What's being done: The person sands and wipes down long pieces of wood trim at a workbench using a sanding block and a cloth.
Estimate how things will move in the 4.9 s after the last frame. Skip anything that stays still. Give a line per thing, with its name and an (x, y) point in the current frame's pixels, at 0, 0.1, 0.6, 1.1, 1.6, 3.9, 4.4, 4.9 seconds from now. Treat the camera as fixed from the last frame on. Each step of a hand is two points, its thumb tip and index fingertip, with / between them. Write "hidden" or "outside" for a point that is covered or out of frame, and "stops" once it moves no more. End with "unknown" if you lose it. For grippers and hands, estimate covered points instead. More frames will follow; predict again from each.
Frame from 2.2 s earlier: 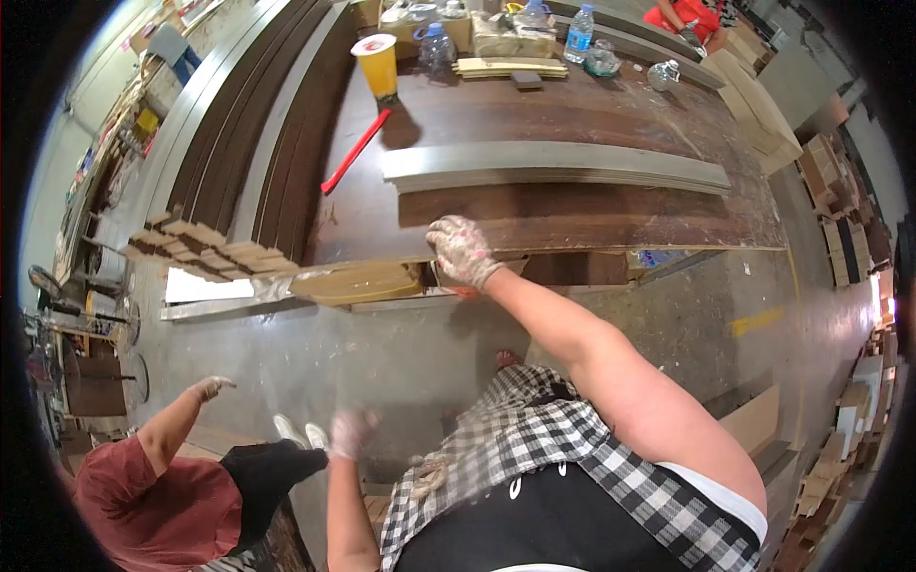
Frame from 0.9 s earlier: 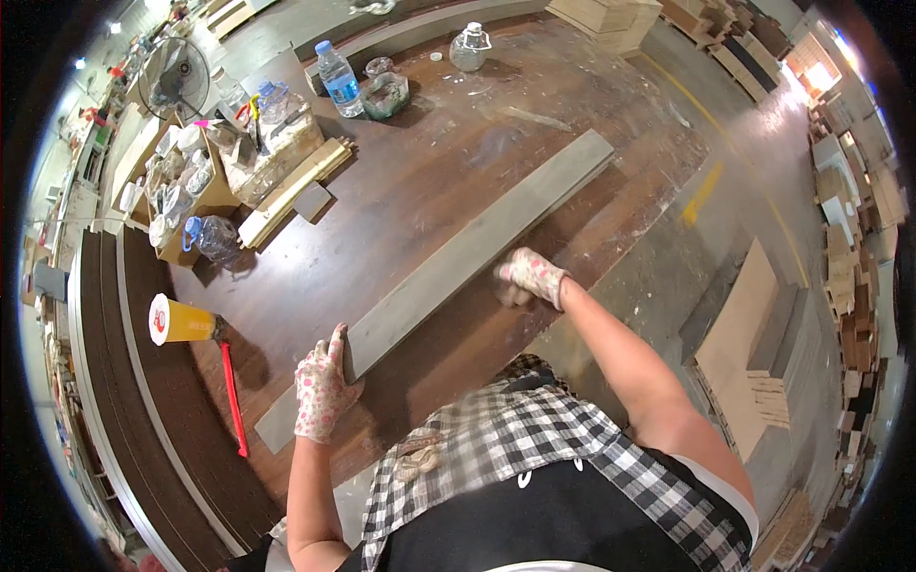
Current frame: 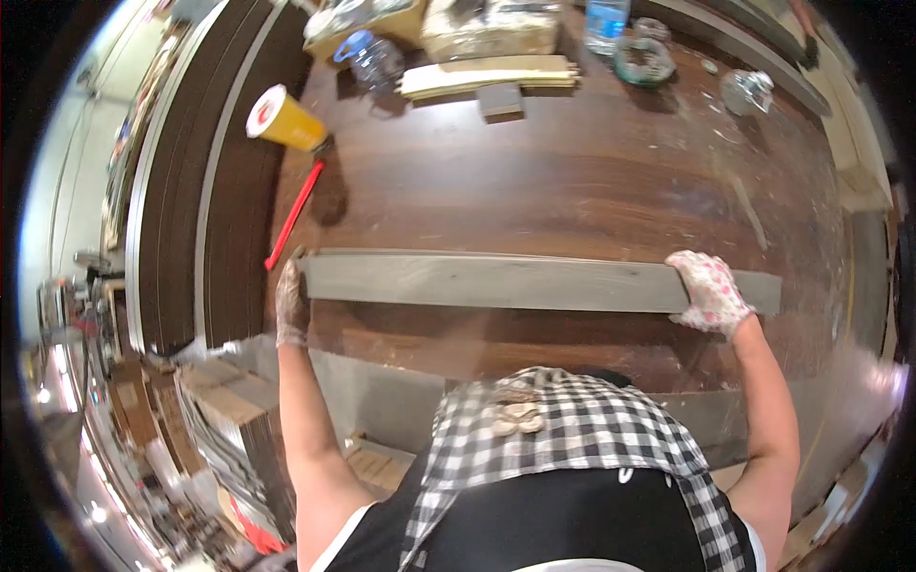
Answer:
stack of long grey wood trim strips: (530, 282) (520, 284) (521, 298) (523, 281) (523, 265) (276, 528) (276, 528) hidden
left hand: (288, 262)/(303, 247) (290, 265)/(303, 251) (296, 263)/(331, 241) (299, 254)/(347, 229) (301, 243)/(337, 217) outside unknown
right hand: (679, 312)/(670, 263) (682, 312)/(671, 262) (704, 361)/(706, 317) (709, 350)/(713, 303) (714, 340)/(716, 289) outside unknown

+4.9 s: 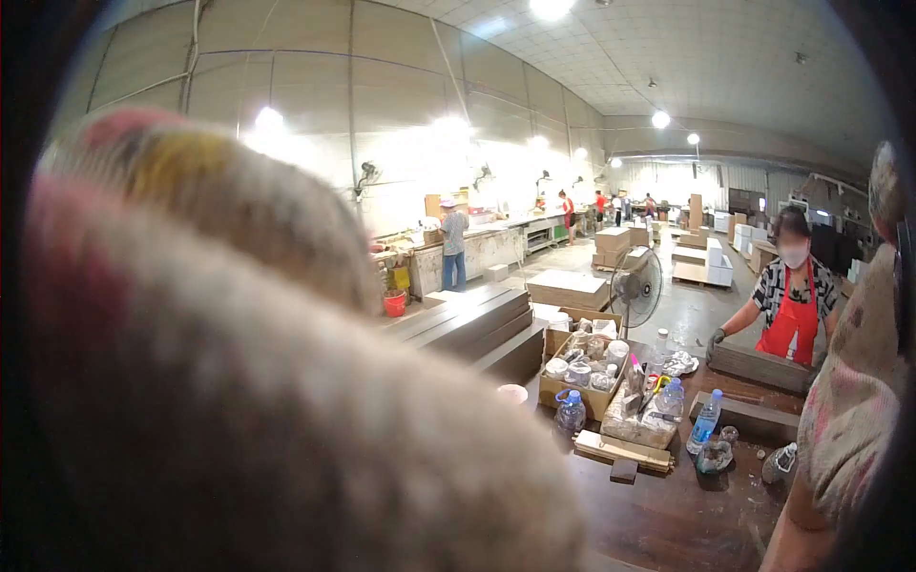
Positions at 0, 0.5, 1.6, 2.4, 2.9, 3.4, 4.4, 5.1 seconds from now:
stack of long grey wood trim strips: hidden hidden (588, 563) outside outside outside outside outside
left hand: (318, 474)/(317, 389) (351, 459)/(360, 394) (454, 497)/(457, 492) (464, 490)/(468, 489) (505, 555)/(545, 520) (512, 552)/(547, 527) (409, 459)/(414, 461) (432, 484)/(463, 503)
right hand: (566, 310)/(573, 247) (536, 283)/(548, 238) outside/(598, 550) outside/(591, 548) unknown

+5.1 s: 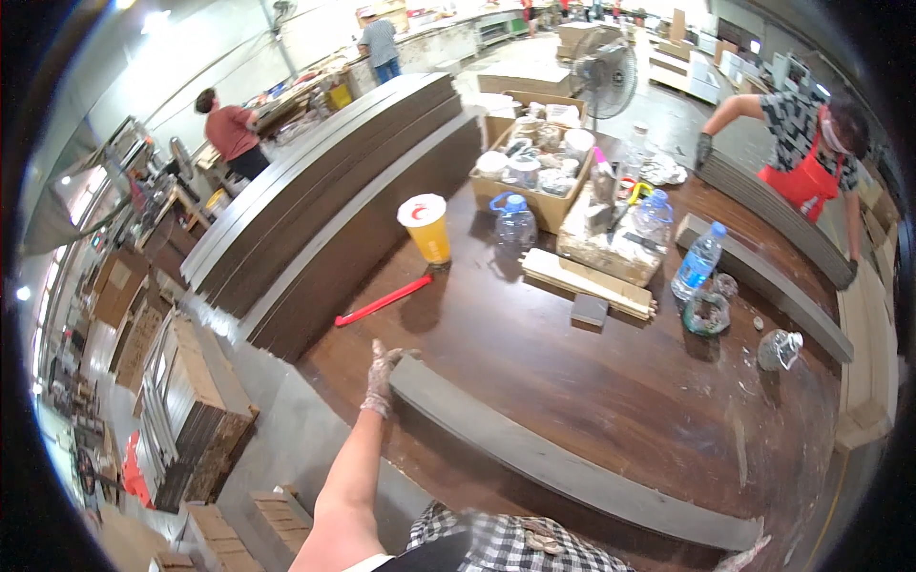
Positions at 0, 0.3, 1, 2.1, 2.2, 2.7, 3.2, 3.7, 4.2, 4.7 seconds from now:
stack of long grey wood trim strips: (551, 469) (538, 450) (555, 461) (519, 457) (531, 481) (531, 481) (531, 481) (531, 481) (531, 481) (585, 478)
left hand: (377, 338)/(419, 353) (395, 332)/(432, 347) (385, 339)/(423, 343) (410, 344)/(440, 349) (399, 346)/(421, 343) unknown
right hand: (771, 538)/(762, 519) (776, 532)/(767, 516) (798, 528)/(793, 514) (591, 500)/(608, 448) (597, 486)/(611, 443) (535, 480)/(528, 463) (548, 495)/(533, 487) (550, 487)/(537, 480) (554, 490)/(556, 475) (601, 507)/(612, 458)

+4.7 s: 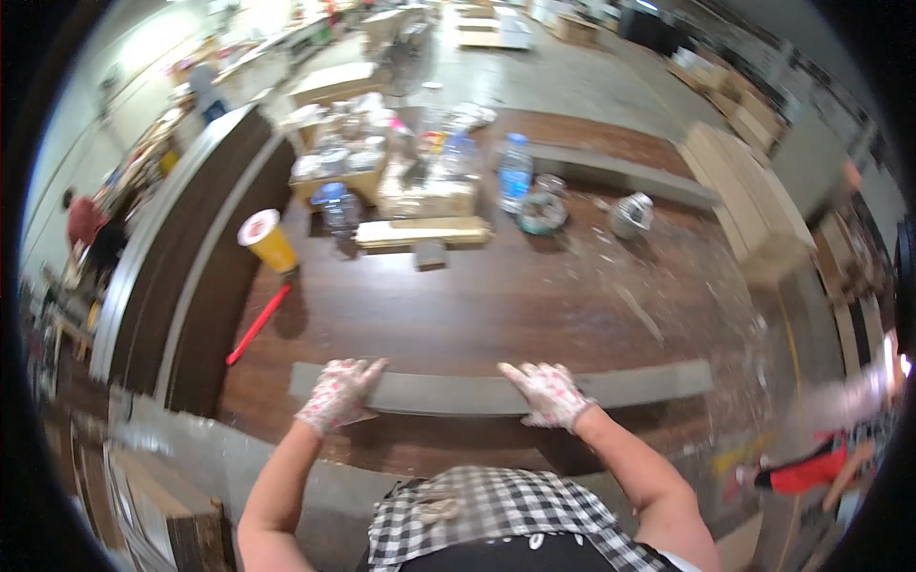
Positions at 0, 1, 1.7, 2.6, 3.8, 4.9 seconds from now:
left hand: (373, 416)/(382, 362) (290, 375)/(302, 369) (280, 381)/(276, 369) (422, 406)/(422, 387) (363, 472)/(349, 457) (220, 529)/(223, 526)
right hand: (529, 414)/(507, 366) (723, 373)/(715, 371) (721, 351)/(723, 346) (552, 239)/(552, 234) (333, 431)/(325, 425) (167, 541)/(172, 546)

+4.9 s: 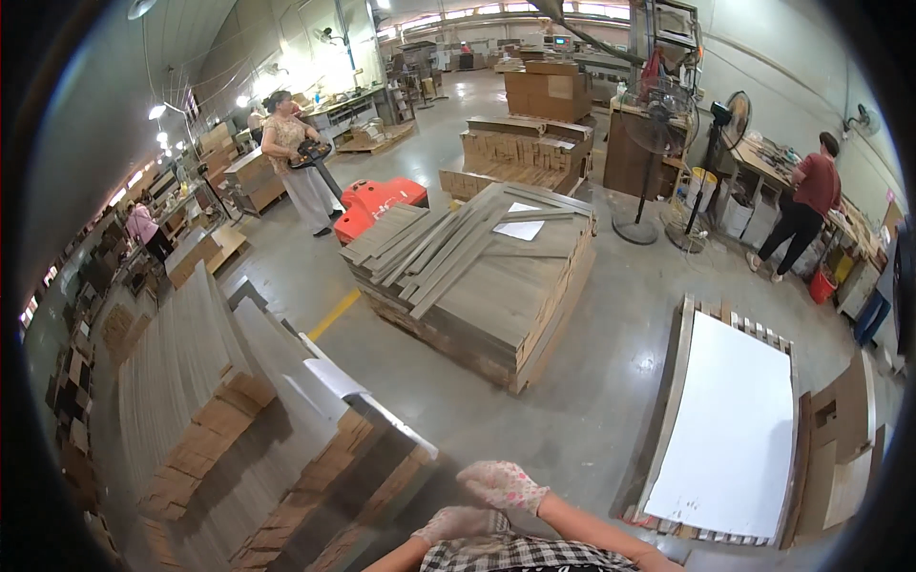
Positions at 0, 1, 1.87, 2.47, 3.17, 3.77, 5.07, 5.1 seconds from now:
left hand: (485, 522)/(490, 516) (426, 372)/(422, 372) (319, 323)/(321, 328) (291, 294)/(294, 301) (264, 247)/(266, 250) (263, 222)/(263, 224) (307, 165)/(308, 166) (309, 165)/(310, 166)
right hand: (471, 485)/(463, 476) (534, 350)/(532, 353) (392, 317)/(393, 319) (322, 272)/(326, 275) (317, 245)/(320, 247) (316, 214)/(318, 216) (347, 165)/(348, 165) (349, 161)/(349, 162)

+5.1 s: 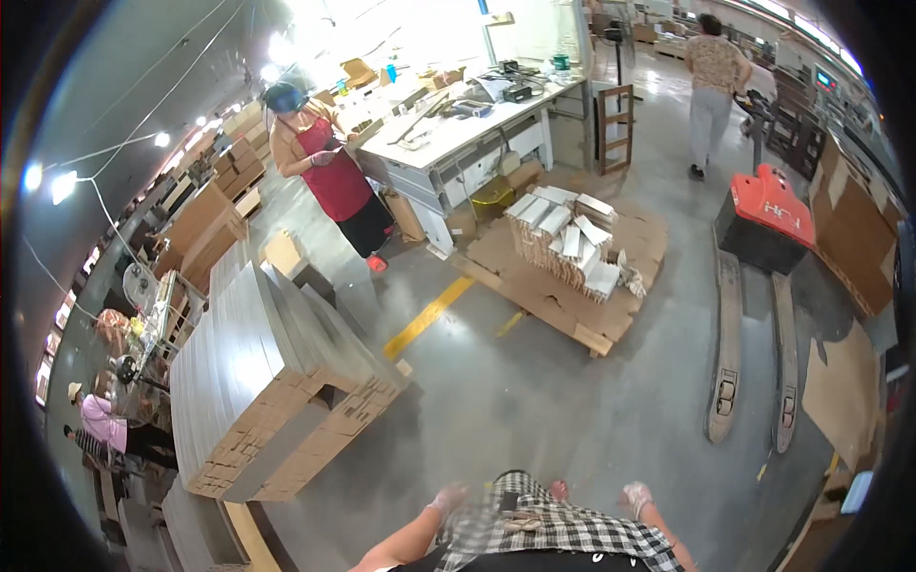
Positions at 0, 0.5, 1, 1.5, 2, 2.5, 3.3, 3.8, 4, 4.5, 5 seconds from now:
crumpled stained cloth: (630, 277) (630, 277) (630, 277) (623, 280) (634, 316) (662, 345) (640, 333) (590, 365) (576, 383) (581, 465) outside
small dark sanding block: hidden hidden (614, 250) (614, 250) (614, 250) (609, 253) (600, 265) (588, 283) (562, 312) (560, 450) outside
left hand: (463, 490)/(466, 484) (530, 411)/(530, 406) (566, 415)/(562, 420) (620, 416)/(606, 429) (652, 316)/(640, 316) (676, 351)/(669, 360) (650, 335)/(646, 333) (582, 364)/(581, 367) (563, 382)/(553, 379) (584, 475)/(560, 477) outside
right hand: (621, 493)/(622, 497) (631, 359)/(630, 361) (648, 320)/(649, 322) (629, 296)/(631, 291) (643, 320)/(640, 326) (618, 267)/(611, 264) (701, 319)/(698, 320) (594, 288)/(592, 292) (573, 310)/(573, 318) (567, 444)/(572, 441) outside

